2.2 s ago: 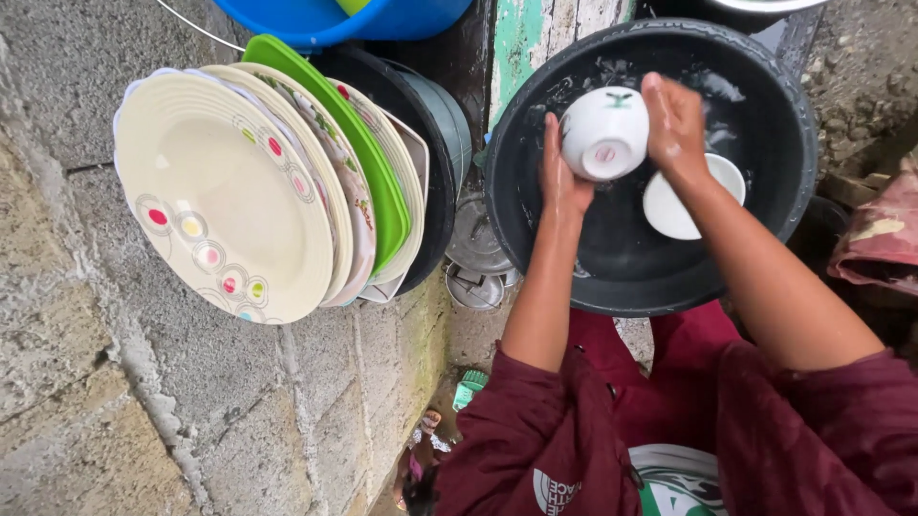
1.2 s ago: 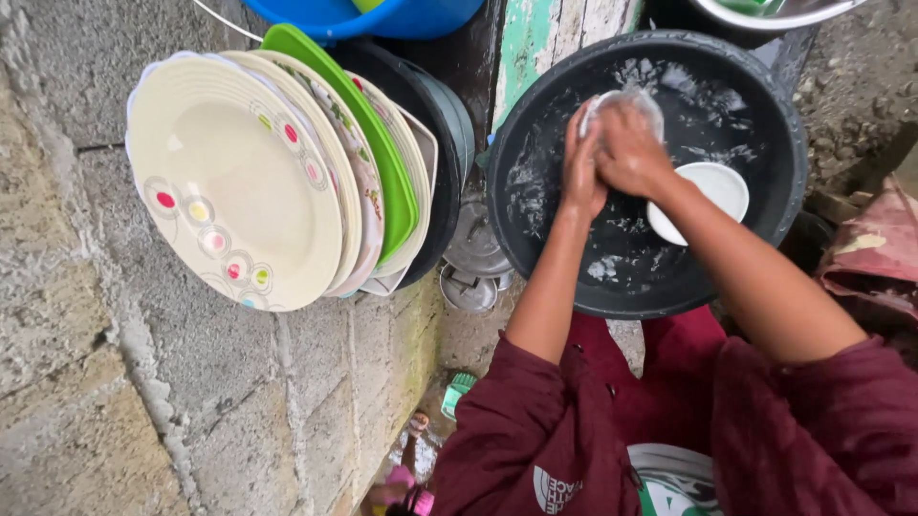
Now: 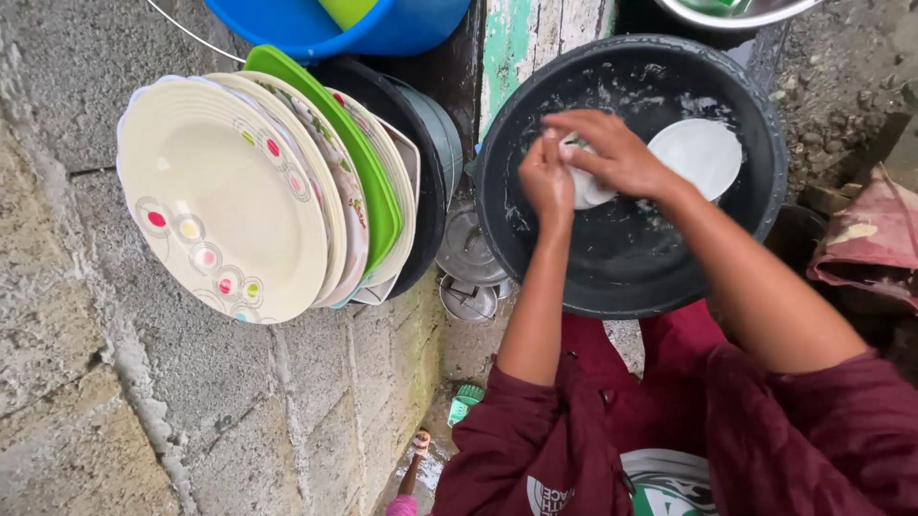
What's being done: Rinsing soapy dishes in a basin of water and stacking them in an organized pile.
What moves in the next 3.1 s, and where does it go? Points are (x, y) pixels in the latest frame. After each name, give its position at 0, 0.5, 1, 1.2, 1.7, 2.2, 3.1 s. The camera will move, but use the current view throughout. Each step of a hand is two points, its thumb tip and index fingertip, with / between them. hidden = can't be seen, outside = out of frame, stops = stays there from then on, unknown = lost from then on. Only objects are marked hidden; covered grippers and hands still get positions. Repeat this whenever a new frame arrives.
plain white cup: (694, 161) (694, 161) (636, 142) (617, 136) (614, 141) (593, 148) (630, 155)
left hand: (552, 140)/(565, 132) (646, 152)/(619, 120) (620, 165)/(612, 133) (609, 140)/(597, 125) (567, 121)/(601, 125) (563, 135)/(581, 147) (565, 127)/(592, 116)
right hand: (564, 157)/(548, 122) (707, 2)/outside unknown

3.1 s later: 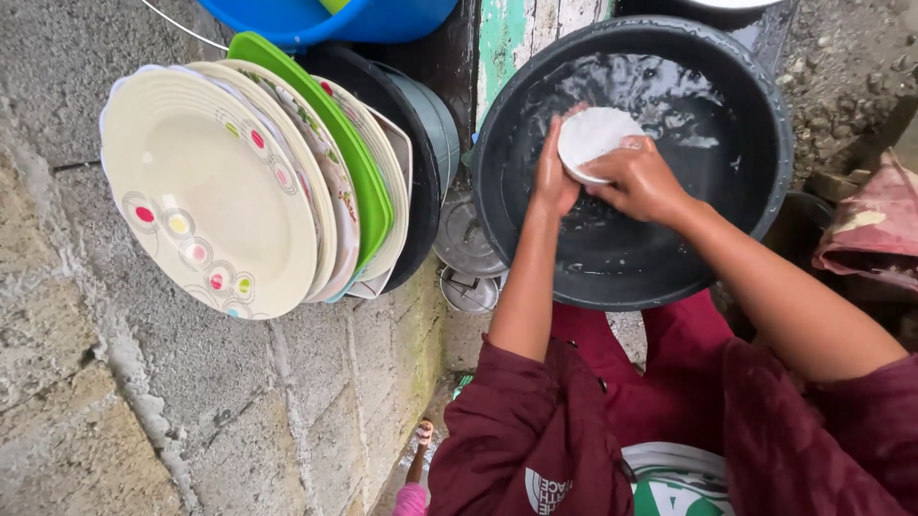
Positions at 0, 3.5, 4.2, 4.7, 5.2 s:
plain white cup: (600, 145) hidden hidden hidden outside
stainless steel bowl: (732, 3) hidden hidden outside outside
left hand: (556, 116)/(583, 105) (682, 57)/(693, 20) (661, 100)/(674, 72) (624, 178)/(631, 157) (609, 196)/(610, 160)

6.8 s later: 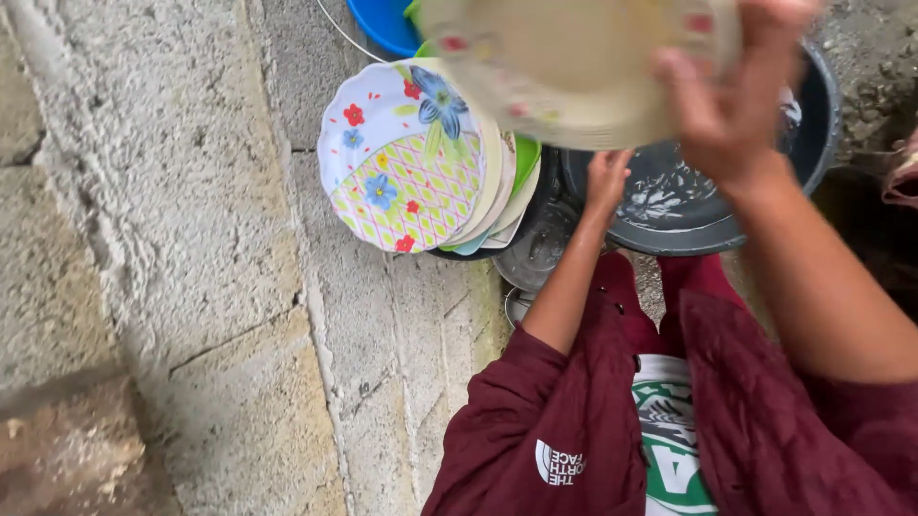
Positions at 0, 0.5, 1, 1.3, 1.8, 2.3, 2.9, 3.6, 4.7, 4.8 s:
cream deep plate with colored dots: (577, 43) (691, 169) (679, 131) (676, 131) (736, 102) (716, 137) (653, 163) (623, 135) outside outside
left hand: (630, 147)/(627, 145) (638, 150)/(633, 140) (608, 129)/(630, 127) (607, 123)/(630, 125) (612, 124)/(618, 114) (721, 99)/(719, 74) (630, 179)/(613, 143) (602, 164)/(589, 143) (700, 12)/outside (705, 13)/outside
right hand: (676, 51)/outside (741, 143)/(755, 108) (628, 179)/(623, 150) (622, 142)/(642, 104) (755, 140)/(750, 151) (748, 154)/(741, 140) (646, 168)/(637, 159) (624, 168)/(619, 137) outside outside

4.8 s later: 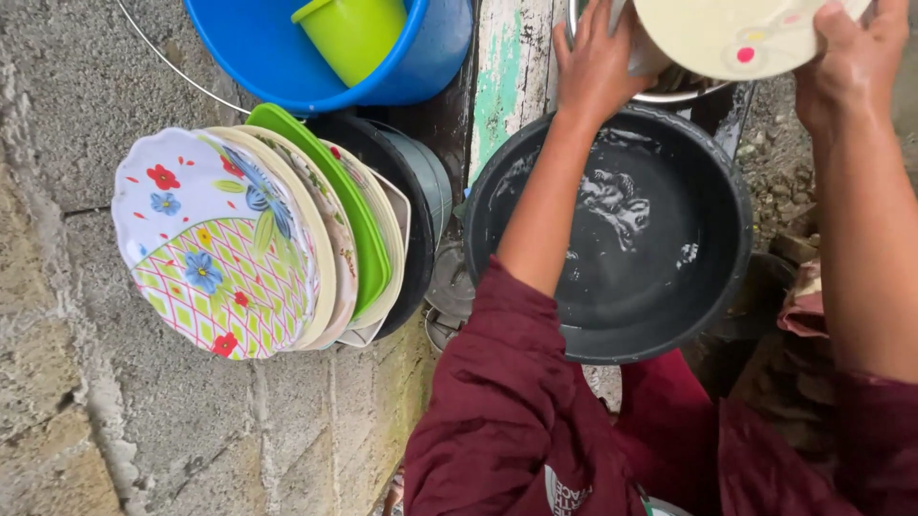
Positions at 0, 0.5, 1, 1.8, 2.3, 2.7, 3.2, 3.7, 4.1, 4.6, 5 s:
white cup with flower print: (640, 43) (669, 18) (722, 12) outside outside hidden hidden hidden hidden hidden hidden
cream deep plate with colored dots: (746, 17) outside (862, 6) (860, 8) (824, 1) (826, 9) (799, 10) outside (794, 4) (789, 8) (780, 11)
left hand: (655, 77)/outside (676, 70)/outside (757, 42)/outside (782, 10)/outside (753, 31)/outside (764, 38)/outside (714, 91)/outside (718, 84)/(677, 5) (733, 67)/outside (670, 52)/outside (660, 67)/(666, 56)
right hand: (819, 18)/outside (873, 4)/outside (911, 1)/outside outside (885, 13)/outside (873, 3)/outside (854, 7)/outside (814, 34)/outside (802, 46)/(833, 9) stops

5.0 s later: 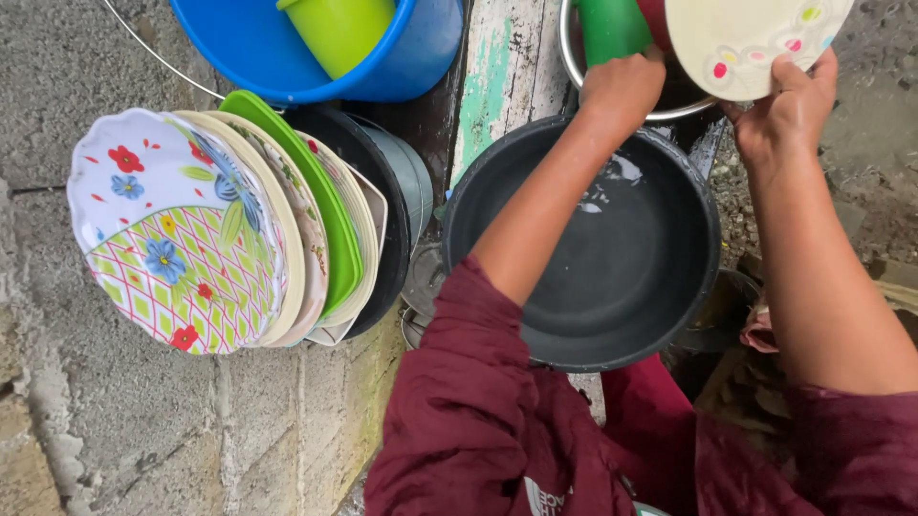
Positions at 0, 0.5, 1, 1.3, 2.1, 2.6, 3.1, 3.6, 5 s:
cream deep plate with colored dots: (756, 27) (753, 29) (767, 31) (764, 27) (766, 27) (754, 31) (748, 25) (696, 15) (592, 21)
stainless steel bowl: (657, 43) (657, 43) (657, 43) (657, 43) (657, 43) (657, 43) (657, 40) (651, 53) (552, 41)
bunch of metal cutlery: hidden (629, 61) (586, 22) (602, 7) (473, 26) stops
left hand: (641, 74)/(646, 64) (604, 66)/(621, 54) (575, 24)/(592, 1) (603, 11)/(608, 21) (657, 83)/(661, 87) unknown
right hand: (781, 61)/(808, 27) (784, 61)/(808, 22) (782, 56)/(802, 22) (783, 53)/(800, 21) (785, 56)/(800, 24) (780, 59)/(798, 28) (784, 61)/(811, 23) (769, 47)/(791, 2) (657, 32)/outside

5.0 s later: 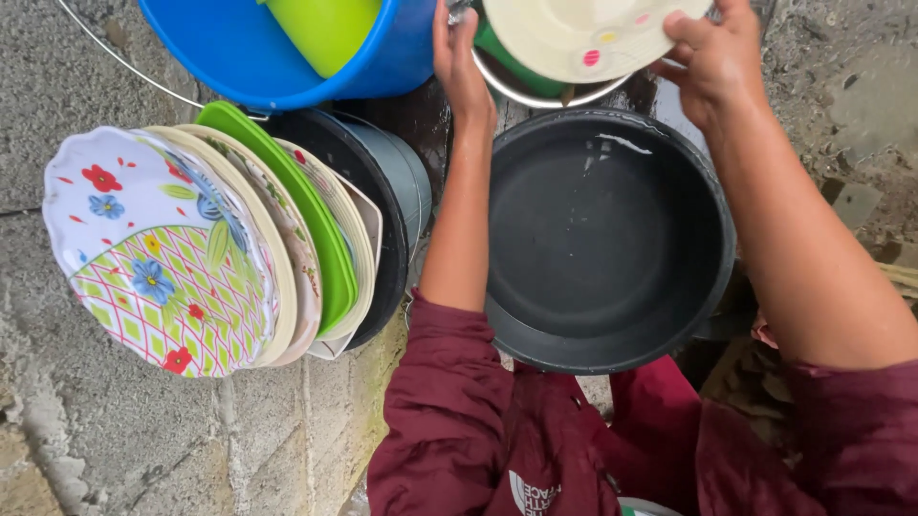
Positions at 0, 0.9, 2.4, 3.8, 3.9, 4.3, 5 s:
cream deep plate with colored dots: (595, 14) (727, 55) (651, 178) stops
stainless steel bowl: (552, 36) (537, 69) stops
scalloped floral plate: (156, 252) (156, 252) (156, 252) (573, 274) (573, 265) (571, 243) (544, 245)
left hand: (467, 20)/outside (576, 245)/(579, 208) (571, 297)/(567, 263) (536, 216)/(533, 196) (533, 209)/(537, 208) (509, 194)/(533, 193) (483, 211)/(503, 201)
right hand: (666, 23)/outside (747, 129)/(766, 112) (294, 299)/(277, 232) (664, 250)/(677, 239) (656, 230)/(670, 222) (501, 232)/(510, 209) (529, 238)/(547, 212)

